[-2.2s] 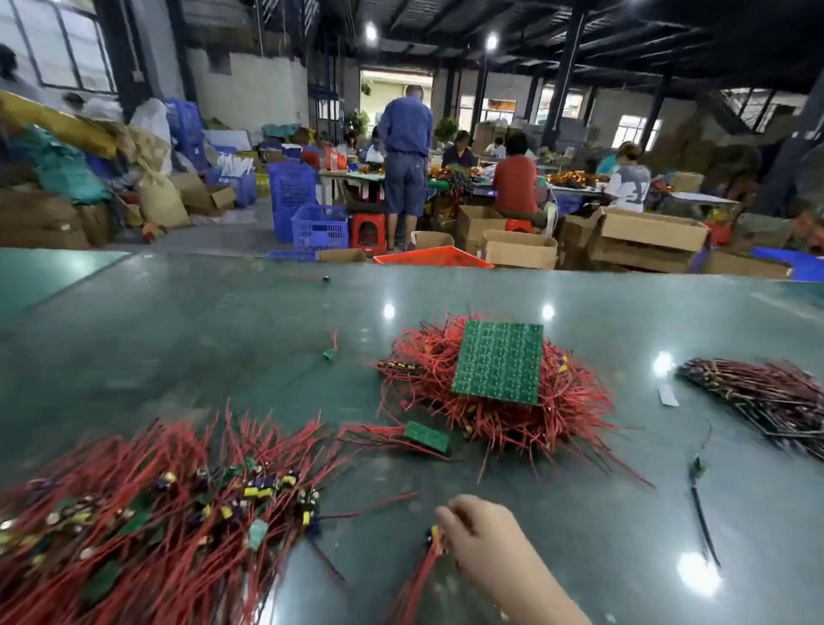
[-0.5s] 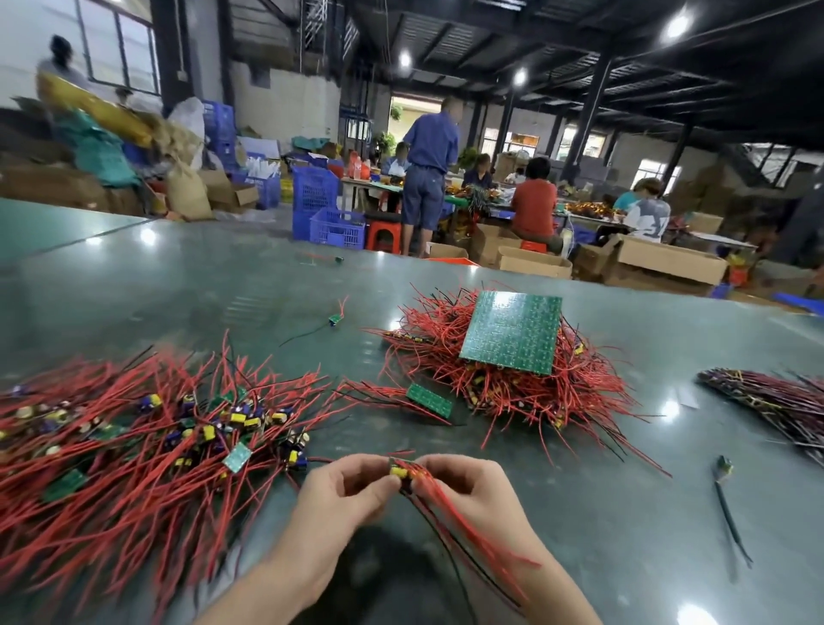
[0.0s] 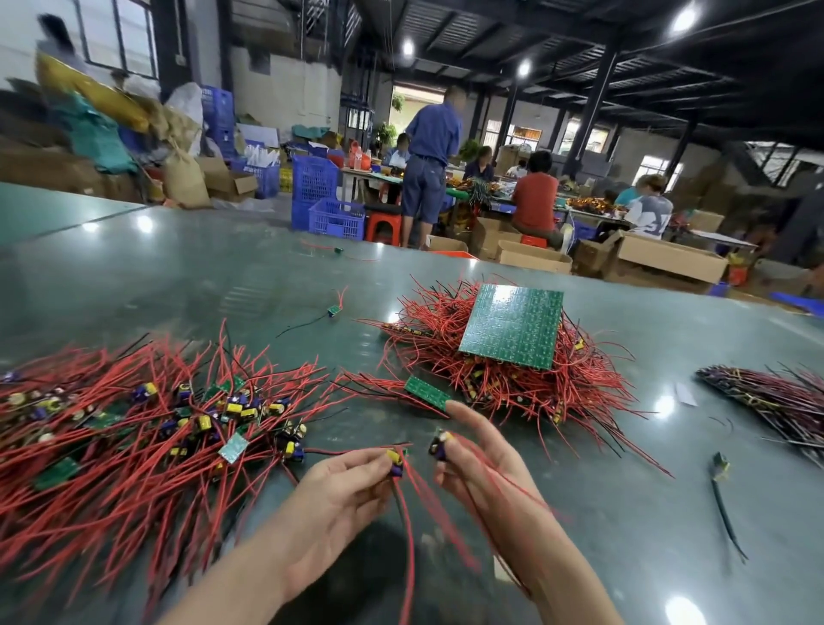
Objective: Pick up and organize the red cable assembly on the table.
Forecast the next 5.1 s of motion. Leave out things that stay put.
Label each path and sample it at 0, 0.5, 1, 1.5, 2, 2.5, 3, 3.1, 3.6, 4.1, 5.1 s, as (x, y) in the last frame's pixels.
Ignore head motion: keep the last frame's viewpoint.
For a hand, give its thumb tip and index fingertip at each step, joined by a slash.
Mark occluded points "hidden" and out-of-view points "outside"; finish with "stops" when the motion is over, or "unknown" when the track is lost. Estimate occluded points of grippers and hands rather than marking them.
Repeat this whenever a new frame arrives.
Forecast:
small circuit module with red wires: (439, 447) (409, 466) (410, 484) (426, 478) (405, 481) (397, 467) (404, 479) (401, 475) (404, 486) (405, 496) (402, 467)
small circuit module with red wires: (395, 464) (416, 542) stops
left hand: (396, 473)/(407, 465) (404, 475)/(424, 469) (412, 503)/(417, 492) (425, 503)/(435, 481) (404, 485)/(418, 479) (392, 477)/(406, 484) (408, 481)/(418, 497) (403, 471)/(417, 488) (408, 480)/(421, 505) (413, 488)/(423, 519) (410, 503)/(405, 461)
right hand: (438, 448)/(430, 414) (406, 457)/(398, 433) (408, 460)/(407, 475) (442, 433)/(442, 457) (424, 447)/(421, 459) (427, 439)/(426, 454) (416, 448)/(418, 469) (413, 447)/(412, 467) (467, 428)/(456, 441) (495, 413)/(485, 412) (398, 453)/(391, 448)

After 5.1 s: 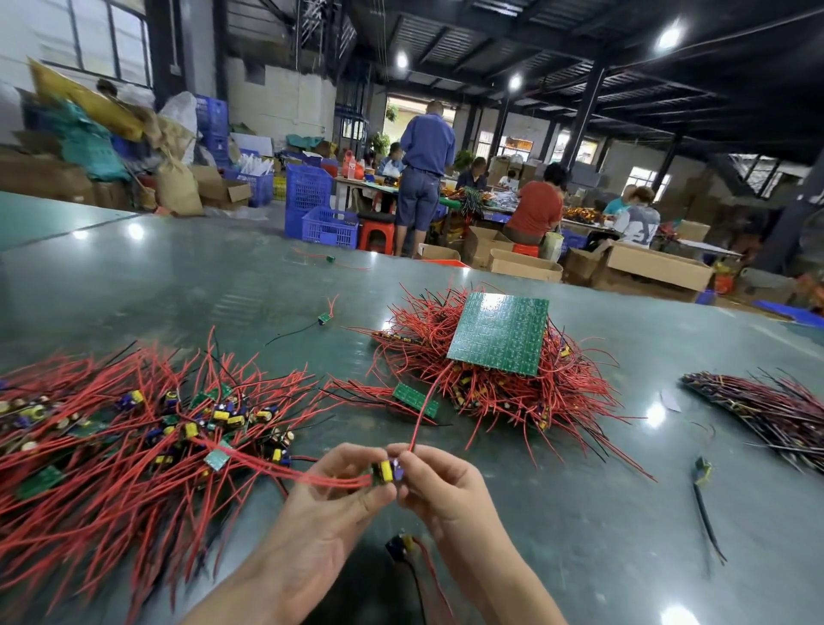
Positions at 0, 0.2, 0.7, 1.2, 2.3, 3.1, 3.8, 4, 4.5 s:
small circuit module with red wires: (386, 473) (406, 472) (399, 507) (398, 509) (404, 528) hidden hidden hidden hidden
small circuit module with red wires: (400, 546) (400, 546) (400, 546) (400, 546) (400, 546) (400, 546) (411, 465) (415, 474) (404, 478)
left hand: (393, 508)/(388, 466) (392, 482)/(396, 450) (403, 507)/(417, 520) (406, 505)/(419, 522) (405, 526)/(415, 537) (236, 384)/(217, 348) (412, 492)/(401, 456) (418, 502)/(410, 463) (413, 502)/(427, 490)
right hand: (382, 459)/(376, 454) (405, 451)/(399, 456) (386, 486)/(386, 485) (389, 480)/(391, 471) (482, 429)/(473, 428) (495, 423)/(491, 423) (440, 466)/(433, 446) (418, 468)/(416, 451) (400, 477)/(391, 460)

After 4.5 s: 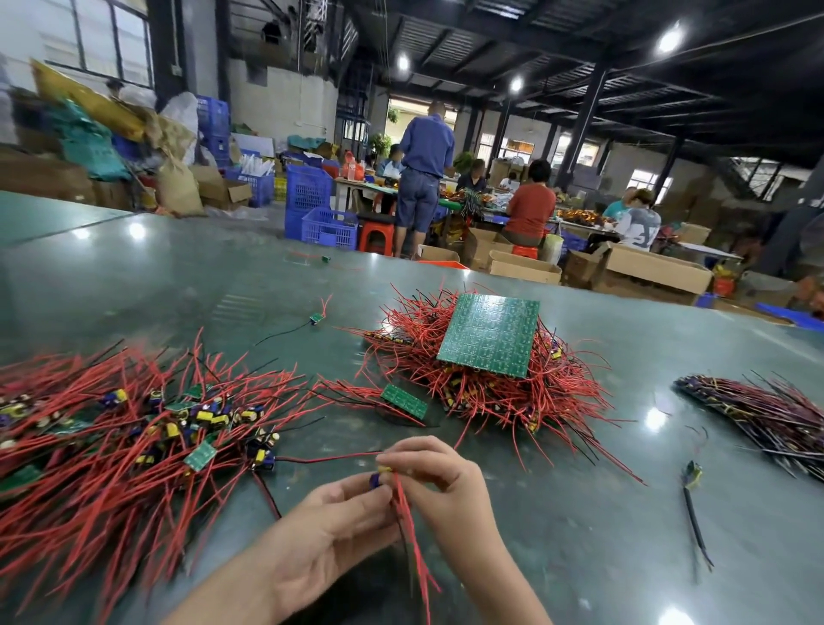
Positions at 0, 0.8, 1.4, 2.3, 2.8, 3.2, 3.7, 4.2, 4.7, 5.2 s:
small circuit module with red wires: (381, 479) (406, 484) (395, 485) (387, 497) (353, 484) (346, 491) (340, 495) (367, 476) (363, 458) (398, 476)
left hand: (392, 504)/(407, 491) (400, 495)/(402, 495) (395, 467)/(392, 505) (387, 489)/(403, 514) (376, 472)/(375, 507) (378, 478)/(374, 513) (369, 479)/(360, 501) (365, 464)/(373, 448) (346, 457)/(334, 437) (404, 507)/(417, 517)
right hand: (381, 479)/(371, 461) (413, 445)/(407, 467) (407, 440)/(412, 464) (409, 439)/(413, 466) (425, 438)/(421, 463) (446, 425)/(431, 446) (454, 429)/(445, 445) (405, 456)/(401, 442) (364, 485)/(363, 448) (400, 449)/(383, 459)

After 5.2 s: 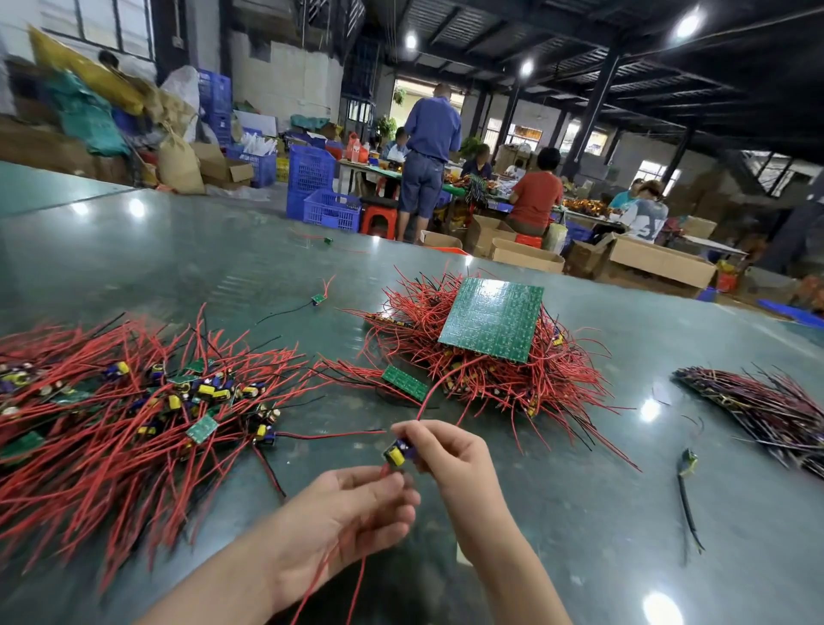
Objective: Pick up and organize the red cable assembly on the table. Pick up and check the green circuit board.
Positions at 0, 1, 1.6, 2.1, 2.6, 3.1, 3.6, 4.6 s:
small circuit module with red wires: (398, 454) (397, 476) (380, 477) (364, 489) (349, 469) (331, 475) (278, 416) (130, 408)
narrow green circuit board strip with red wires: (406, 381) (406, 381) (406, 381) (406, 381) (406, 381) (406, 381) (406, 381) (416, 407)
left hand: (403, 482)/(416, 492) (415, 509)/(416, 507) (396, 473)/(403, 498) (384, 458)/(398, 480) (385, 451)/(368, 492) (367, 463)/(321, 488) (291, 409)/(307, 389) (404, 410)/(406, 386)
right hand: (401, 427)/(384, 435) (390, 445)/(389, 456) (383, 445)/(389, 445) (380, 438)/(380, 445) (417, 419)/(400, 431) (439, 420)/(424, 433) (459, 410)/(435, 401) (458, 418)/(447, 407)

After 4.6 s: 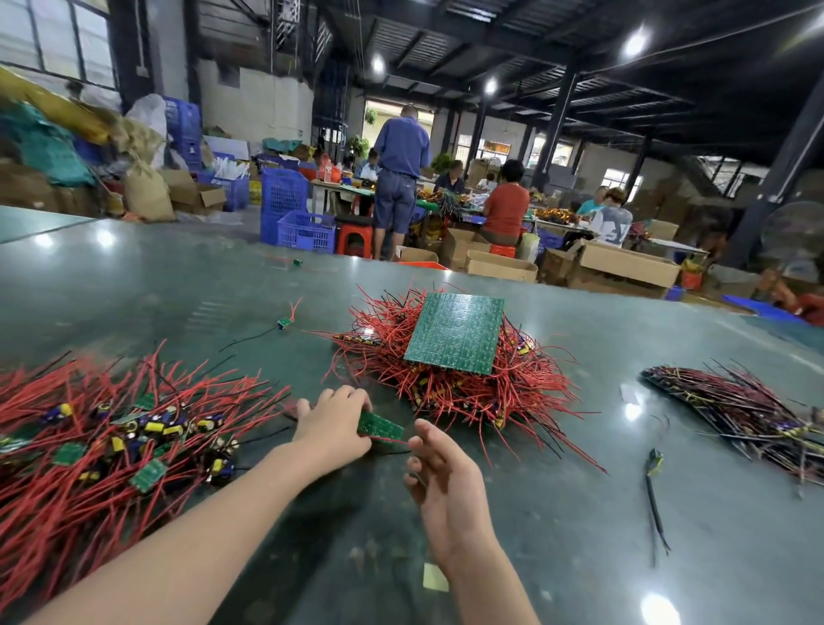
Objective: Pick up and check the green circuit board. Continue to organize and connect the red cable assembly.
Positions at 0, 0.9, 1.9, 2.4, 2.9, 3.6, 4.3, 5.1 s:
narrow green circuit board strip with red wires: (381, 428) (370, 435) (341, 453) (336, 454) (335, 454) (333, 456) (333, 485) hidden
small circuit module with red wires: hidden hidden hidden hidden hidden hidden (437, 434) (360, 463)
left hand: (370, 432)/(371, 406) (335, 454)/(335, 425) (349, 459)/(335, 441) (349, 464)/(328, 446) (352, 465)/(335, 447) (348, 463)/(328, 449) (337, 481)/(314, 472) (361, 478)/(370, 462)
right hand: (419, 437)/(408, 426) (386, 444)/(383, 430) (365, 460)/(356, 442) (354, 461)/(353, 446) (355, 463)/(355, 445) (353, 462)/(356, 458) (429, 438)/(435, 419) (362, 456)/(350, 443)

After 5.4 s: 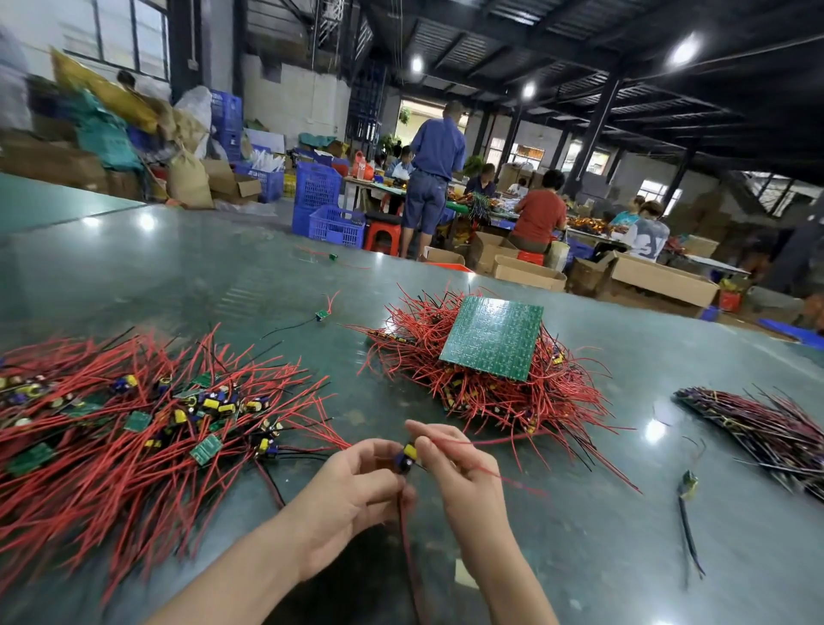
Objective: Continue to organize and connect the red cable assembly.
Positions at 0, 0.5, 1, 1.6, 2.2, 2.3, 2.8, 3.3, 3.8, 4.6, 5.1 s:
small circuit module with red wires: (407, 457) (404, 471) (399, 477) (394, 466) (370, 464) (372, 467) (369, 468) (369, 470) (359, 487) (364, 442) (367, 453)
left hand: (406, 490)/(412, 461) (391, 483)/(405, 468) (399, 486)/(395, 490) (405, 452)/(394, 490) (392, 459)/(389, 491) (397, 460)/(395, 496) (388, 455)/(390, 482) (399, 461)/(401, 482) (400, 476)/(392, 488) (364, 409)/(390, 425) (371, 421)/(362, 438)
right hand: (414, 443)/(403, 429) (417, 445)/(413, 451) (418, 458)/(406, 470) (412, 447)/(403, 457) (430, 439)/(424, 441) (433, 437)/(427, 442) (441, 430)/(427, 432) (447, 431)/(434, 432) (448, 432)/(439, 433) (408, 445)/(384, 466) (385, 451)/(377, 448)

